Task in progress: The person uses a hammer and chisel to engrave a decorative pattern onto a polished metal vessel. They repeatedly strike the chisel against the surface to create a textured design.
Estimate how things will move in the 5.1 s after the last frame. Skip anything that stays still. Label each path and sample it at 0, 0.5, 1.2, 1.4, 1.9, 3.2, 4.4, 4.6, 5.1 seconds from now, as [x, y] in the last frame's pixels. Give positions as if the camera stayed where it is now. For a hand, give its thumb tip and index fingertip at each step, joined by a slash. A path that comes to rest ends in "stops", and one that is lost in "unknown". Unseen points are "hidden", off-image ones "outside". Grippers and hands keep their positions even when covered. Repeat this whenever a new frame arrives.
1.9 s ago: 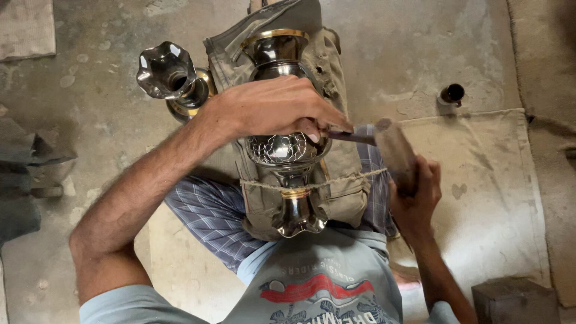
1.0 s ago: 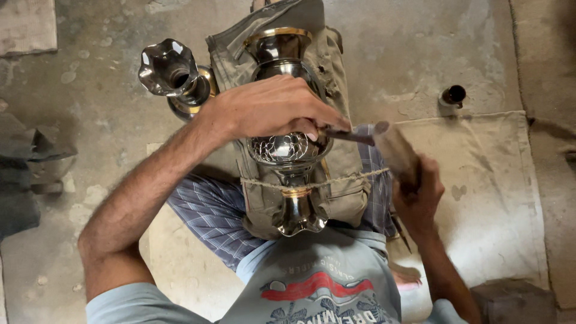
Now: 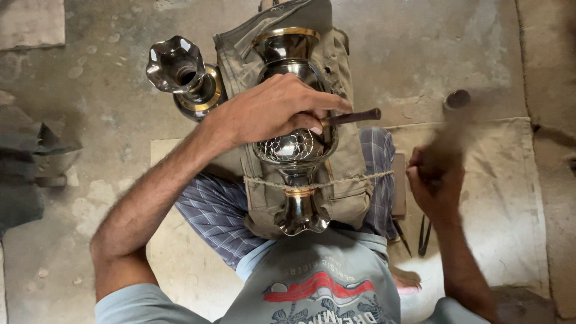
dark metal chisel: [351, 118] [346, 94] [338, 84] [326, 74] [299, 67] [350, 117] [356, 123] stops
wooden mallet stick: [452, 142] [469, 74] [435, 58] [463, 33] [427, 3] [435, 118] [427, 117] [473, 133] [440, 149]
left hand: [323, 132]/[350, 107] [325, 119]/[345, 83] [319, 114]/[329, 78] [317, 109]/[320, 70] [307, 107]/[296, 71] [323, 129]/[348, 107] [325, 134]/[353, 113] stops
right hand: [410, 163]/[435, 139] [426, 130]/[456, 100] [429, 107]/[444, 63] [429, 77]/[447, 24] [417, 38]/outside [427, 140]/[454, 122] [409, 165]/[434, 140] [410, 167]/[439, 145] [399, 166]/[413, 154]

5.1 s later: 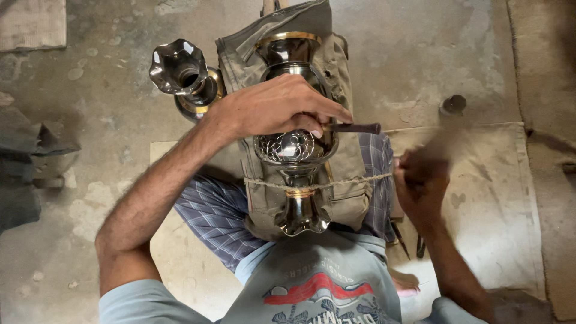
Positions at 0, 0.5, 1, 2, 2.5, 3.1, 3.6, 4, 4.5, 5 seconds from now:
dark metal chisel: [353, 128] [349, 118] [349, 118] [334, 86] [316, 74] [289, 72] [312, 72] [333, 84] [343, 98] [338, 85]
wooden mallet stick: [436, 153] [450, 134] [462, 123] [472, 58] [396, 32] outside [414, 17] [412, 46] [440, 71] [414, 95]
left hand: [323, 139]/[349, 119] [319, 133]/[348, 111] [320, 132]/[346, 110] [316, 116]/[327, 81] [310, 112]/[310, 80] [304, 106]/[286, 74] [312, 109]/[306, 71] [318, 116]/[327, 82] [319, 125]/[338, 94] [312, 111]/[331, 83]
right hand: [396, 169]/[410, 158] [401, 164]/[423, 140] [411, 152]/[430, 136] [433, 111]/[467, 69] [440, 66]/[435, 18] [402, 27]/outside [416, 54]/outside [440, 81]/[443, 37] [436, 107]/[453, 81] [438, 134]/[444, 105]

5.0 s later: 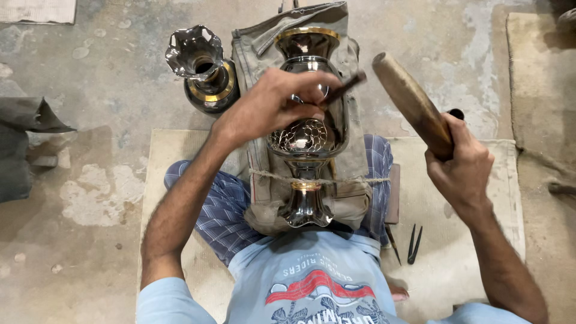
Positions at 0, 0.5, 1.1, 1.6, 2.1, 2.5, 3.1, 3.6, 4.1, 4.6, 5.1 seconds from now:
dark metal chisel: [345, 88] [353, 98] [348, 101] [344, 96] [338, 88] [328, 79] [292, 72] [275, 82] [279, 82] [309, 77] [337, 91]
wooden mallet stick: [414, 106] [388, 119] [459, 84] [476, 74] [460, 56] [395, 56] [418, 1] [340, 3] [378, 14] [416, 24] [386, 69]
left hand: [316, 111]/[338, 85] [324, 118]/[352, 93] [321, 120]/[345, 93] [321, 119]/[342, 88] [317, 115]/[333, 83] [314, 108]/[322, 78] [305, 104]/[292, 74] [300, 106]/[280, 86] [302, 108]/[284, 86] [312, 110]/[305, 78] [319, 121]/[329, 88]
right hand: [434, 145]/[442, 117] [414, 156]/[415, 119] [439, 130]/[456, 109] [446, 116]/[466, 94] [439, 98]/[453, 71] [451, 83]/[442, 43] [421, 25]/[426, 19] [371, 10]/[370, 6] unknown

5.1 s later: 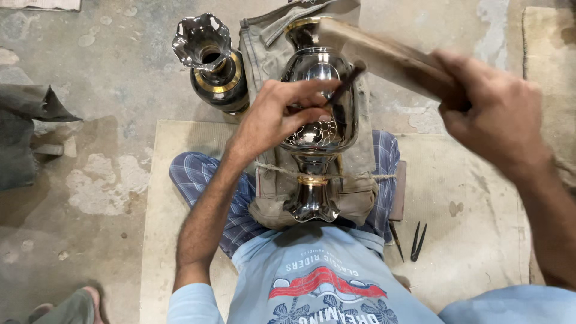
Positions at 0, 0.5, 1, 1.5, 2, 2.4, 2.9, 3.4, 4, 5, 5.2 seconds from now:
dark metal chisel: [345, 86] [354, 115] [321, 64] [340, 75] [342, 77] [344, 77] [338, 71] [327, 68] [318, 68] [278, 91] [278, 92]
wooden mallet stick: [396, 63] [405, 105] [431, 73] [410, 82] [473, 48] [412, 49] [408, 35] [389, 18] outside [284, 22] [235, 14]
left hand: [325, 116]/[337, 81] [328, 127]/[354, 107] [315, 99]/[318, 57] [323, 107]/[337, 67] [324, 107]/[339, 70] [325, 107]/[339, 69] [325, 104]/[333, 68] [322, 104]/[321, 65] [320, 103]/[314, 64] [306, 108]/[279, 89] [305, 110]/[278, 90]
right hand: [446, 88]/[452, 61] [448, 116]/[456, 104] [449, 123]/[462, 87] [451, 123]/[451, 79] [464, 92]/[473, 37] [465, 87]/[460, 37] [474, 71]/[461, 23] [462, 42]/outside [460, 11]/[462, 10] [346, 17]/[353, 15] [349, 16]/[344, 8]

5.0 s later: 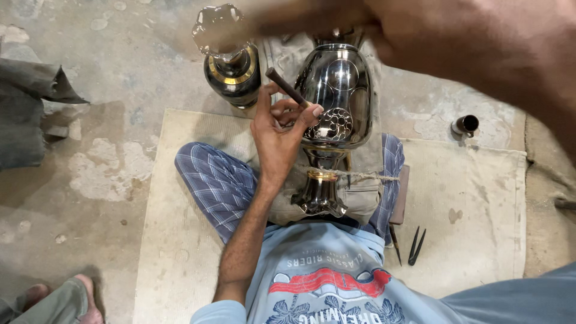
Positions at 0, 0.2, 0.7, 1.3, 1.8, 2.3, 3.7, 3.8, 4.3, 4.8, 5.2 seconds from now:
dark metal chisel: [287, 88] [287, 88] [301, 79] [329, 80] [342, 88] [360, 103] [335, 79] [336, 80] [336, 78] [330, 78] [327, 79]
wooden mallet stick: [301, 18] [254, 6] [383, 10] [478, 33] [400, 60] [407, 87] [431, 53] [509, 44] [487, 33] [473, 27] [387, 36]
left hand: [314, 107]/[288, 86] [313, 108]/[288, 87] [319, 108]/[303, 79] [328, 113]/[323, 75] [328, 117]/[335, 81] [337, 128]/[358, 93] [326, 110]/[331, 72] [326, 112]/[332, 74] [328, 111]/[330, 73] [328, 110]/[325, 73] [327, 112]/[321, 73]
right hand: [363, 18]/[370, 16] [367, 17]/[362, 9] [410, 26]/[420, 21] [467, 58]/[479, 19] [465, 87]/[460, 29] [458, 111]/[469, 83] [483, 100]/[479, 49] [485, 83]/[493, 30] [473, 62]/[473, 11] [465, 57]/[457, 16] [463, 60]/[452, 29]

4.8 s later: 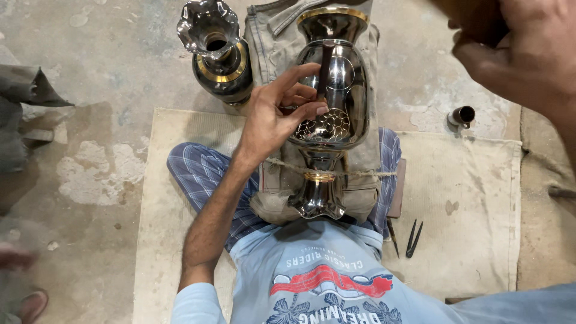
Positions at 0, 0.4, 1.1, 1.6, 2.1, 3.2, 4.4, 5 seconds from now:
dark metal chisel: [324, 72] [321, 73] [303, 75] [367, 118] [366, 140] [366, 134] [292, 83] [325, 87]
wooden mallet stick: [470, 16] [381, 27] [379, 27] [402, 97] [518, 178] [433, 141] [385, 23] [378, 48]
left hand: [322, 105]/[319, 67] [322, 107]/[315, 67] [315, 104]/[302, 72] [338, 129]/[368, 109] [330, 134]/[368, 126] [326, 133]/[363, 121] [306, 114]/[291, 80] [318, 119]/[318, 83]
right hand: [462, 48]/[454, 4] [459, 50]/[448, 18] [463, 39]/outside [444, 132]/[443, 92] [456, 151]/[480, 139] [446, 155]/[461, 149] [431, 60]/[417, 34] [454, 87]/[434, 26]

